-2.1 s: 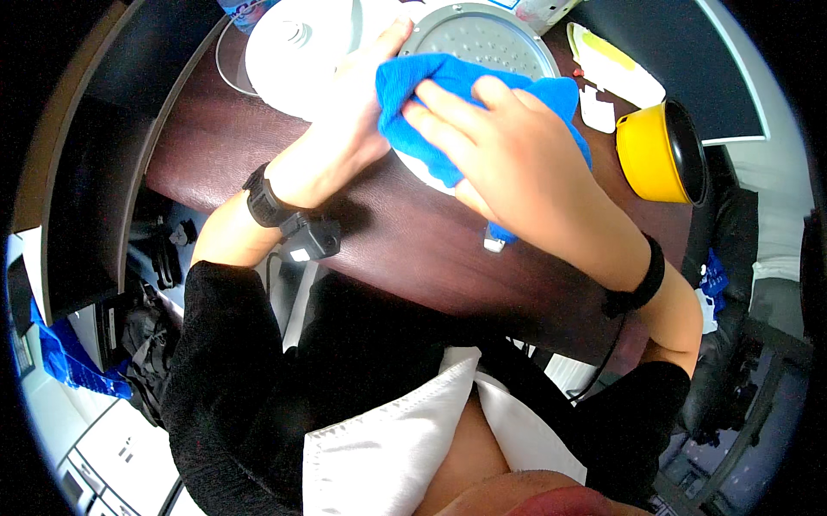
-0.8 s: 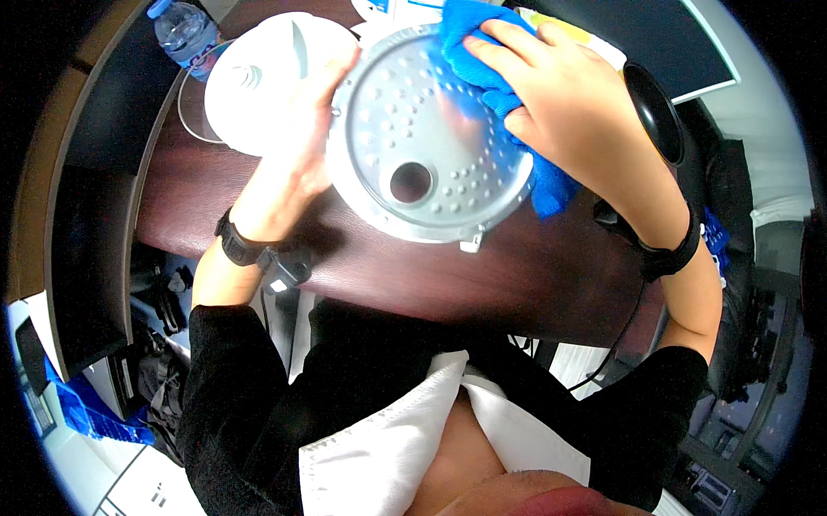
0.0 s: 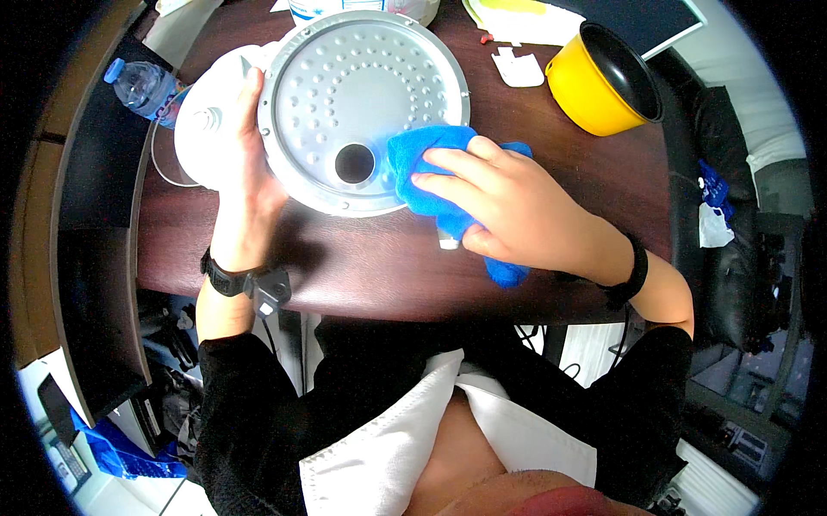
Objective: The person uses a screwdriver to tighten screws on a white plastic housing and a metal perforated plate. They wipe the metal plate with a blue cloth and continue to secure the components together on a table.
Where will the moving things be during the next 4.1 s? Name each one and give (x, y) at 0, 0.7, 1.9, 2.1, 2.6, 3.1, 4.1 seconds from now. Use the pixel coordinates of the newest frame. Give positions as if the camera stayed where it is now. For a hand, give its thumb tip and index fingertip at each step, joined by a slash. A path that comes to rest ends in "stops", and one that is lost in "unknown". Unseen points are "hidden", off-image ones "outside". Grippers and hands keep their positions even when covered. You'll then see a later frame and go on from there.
round metal plate with white plastic housing: (364, 112) (371, 157) (392, 132) (393, 131) (406, 153) (383, 122) (412, 165)
blue cloth: (439, 174) (362, 47) (460, 74) (466, 78) (451, 63) (509, 131) (473, 79)
left hand: (254, 76)/(299, 60) (252, 86)/(312, 69) (297, 88)/(325, 82) (301, 87)/(323, 81) (314, 99)/(334, 96) (283, 91)/(308, 82) (323, 88)/(357, 103)
right hand: (472, 224)/(431, 177) (355, 120)/(316, 96) (491, 105)/(440, 75) (486, 107)/(449, 62) (478, 97)/(440, 67) (524, 168)/(486, 146) (501, 108)/(451, 90)

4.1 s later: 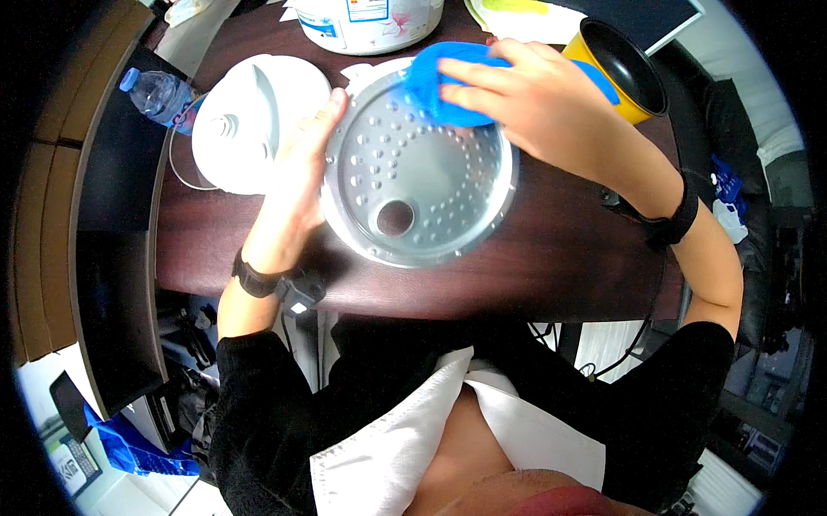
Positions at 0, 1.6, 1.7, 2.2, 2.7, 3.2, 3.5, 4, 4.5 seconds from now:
round metal plate with white plastic housing: (420, 165) (410, 145) (412, 146) (395, 123) (354, 89) (381, 95) (383, 97) (386, 102) (374, 102)
blue cloth: (472, 80) (462, 127) (453, 120) (479, 175) (609, 162) (627, 148) stops
screwdriver with grey and white handle: (460, 224) (460, 224) (460, 224) (460, 224) (460, 224) (460, 224) (467, 183) (553, 137) (455, 53)
left hand: (332, 94)/(366, 108) (320, 83)/(356, 89) (324, 85)/(358, 91) (289, 85)/(327, 72) (240, 79)/(263, 62) (321, 99)/(316, 73) (327, 107)/(327, 79) (325, 94)/(338, 88) (291, 88)/(311, 82)
right hand: (504, 107)/(453, 91) (506, 160)/(457, 124) (499, 155)/(449, 113) (527, 217)/(478, 189) (629, 183)/(611, 141) (463, 204)/(520, 202) (454, 204)/(494, 207) (559, 157)/(543, 154) (472, 75)/(475, 64)

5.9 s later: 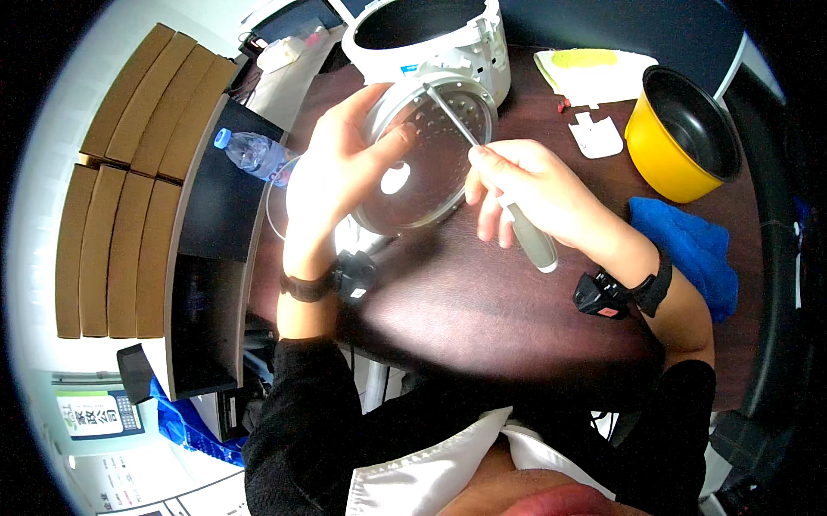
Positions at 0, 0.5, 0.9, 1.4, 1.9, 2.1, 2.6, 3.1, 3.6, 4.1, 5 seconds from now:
screwdriver with grey and white handle: (501, 191) (503, 203) (508, 204) (506, 209) (519, 201) (525, 200) (523, 199) (519, 179) (520, 103) (545, 159) (524, 101)
left hand: (412, 128)/(404, 96) (415, 127)/(407, 98) (421, 131)/(409, 99) (420, 130)/(406, 94) (411, 139)/(393, 99) (412, 136)/(400, 91) (414, 126)/(397, 78) (409, 129)/(408, 67) (406, 129)/(406, 66) (412, 128)/(411, 68) (410, 131)/(408, 72)
right hand: (473, 149)/(475, 193) (471, 158)/(487, 200) (479, 151)/(490, 200) (476, 156)/(489, 204) (478, 151)/(506, 203) (480, 148)/(513, 206) (476, 135)/(503, 193) (474, 130)/(516, 194) (496, 117)/(537, 112) (506, 110)/(549, 172) (504, 115)/(548, 111)

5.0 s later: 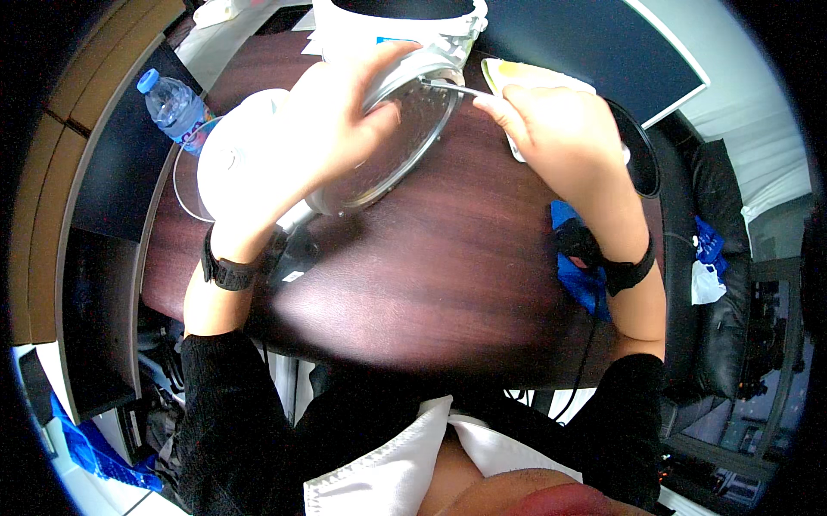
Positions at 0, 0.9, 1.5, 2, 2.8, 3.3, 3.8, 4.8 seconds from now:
screwdriver with grey and white handle: (498, 101) (475, 178) (489, 102) (483, 176) (484, 175) (494, 158) (495, 101) (498, 171)
right hand: (483, 109)/(520, 115) (454, 125)/(481, 188) (470, 109)/(507, 124) (456, 115)/(482, 178) (458, 114)/(490, 180) (466, 113)/(499, 179) (470, 105)/(514, 118) (462, 114)/(494, 178)

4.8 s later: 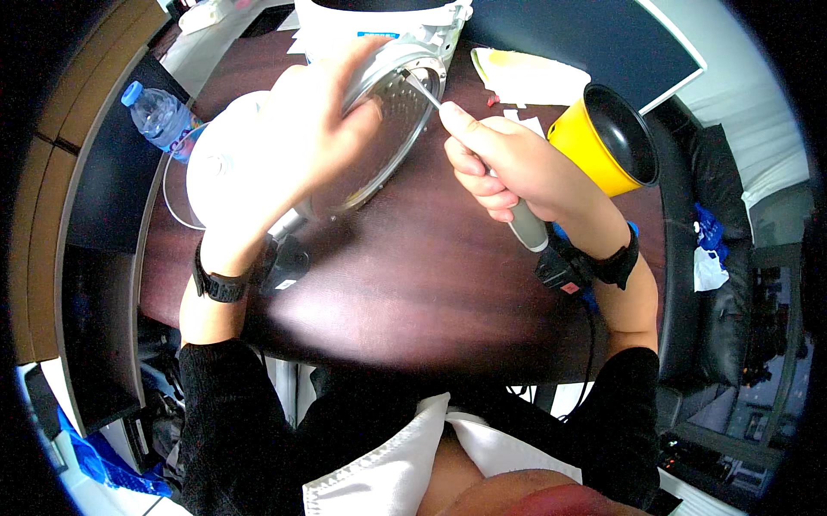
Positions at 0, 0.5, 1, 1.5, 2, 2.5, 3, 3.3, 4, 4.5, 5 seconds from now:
screwdriver with grey and white handle: (486, 165) (473, 94) (459, 113) (483, 171) (479, 92) (476, 160) (486, 161) (470, 172) (490, 173) (468, 164) (497, 151)
right hand: (445, 107)/(482, 172) (447, 103)/(492, 112) (432, 109)/(465, 138) (444, 109)/(480, 176) (451, 104)/(489, 108) (438, 115)/(463, 181) (451, 105)/(484, 176) (432, 121)/(458, 187) (458, 104)/(491, 176) (433, 117)/(468, 181) (476, 103)/(505, 172)

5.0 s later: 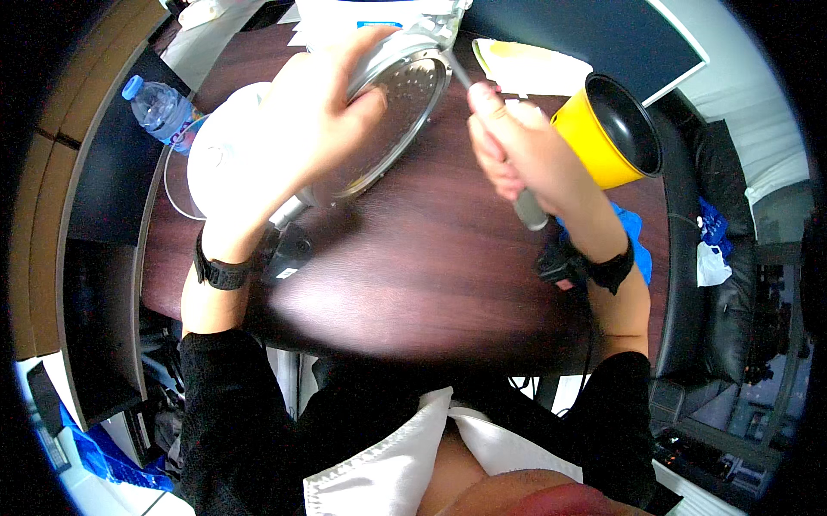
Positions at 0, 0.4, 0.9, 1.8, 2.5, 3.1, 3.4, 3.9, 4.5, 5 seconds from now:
screwdriver with grey and white handle: (498, 135) (471, 160) (462, 165) (459, 165) (482, 150) (459, 155) (469, 101) (477, 149) (463, 159) (505, 134)
left hand: (372, 88)/(385, 27) (373, 85)/(374, 25) (373, 85)/(377, 24) (378, 86)/(383, 25) (365, 89)/(374, 30) (359, 90)/(367, 37) (362, 94)/(373, 39) (367, 90)/(366, 38) (369, 93)/(370, 39) (363, 92)/(361, 40)
right hand: (475, 88)/(505, 156) (448, 99)/(475, 169) (440, 104)/(469, 171) (440, 103)/(470, 172) (459, 87)/(490, 158) (435, 99)/(468, 167) (449, 101)/(484, 128) (452, 93)/(484, 163) (437, 105)/(462, 170) (478, 86)/(504, 152)

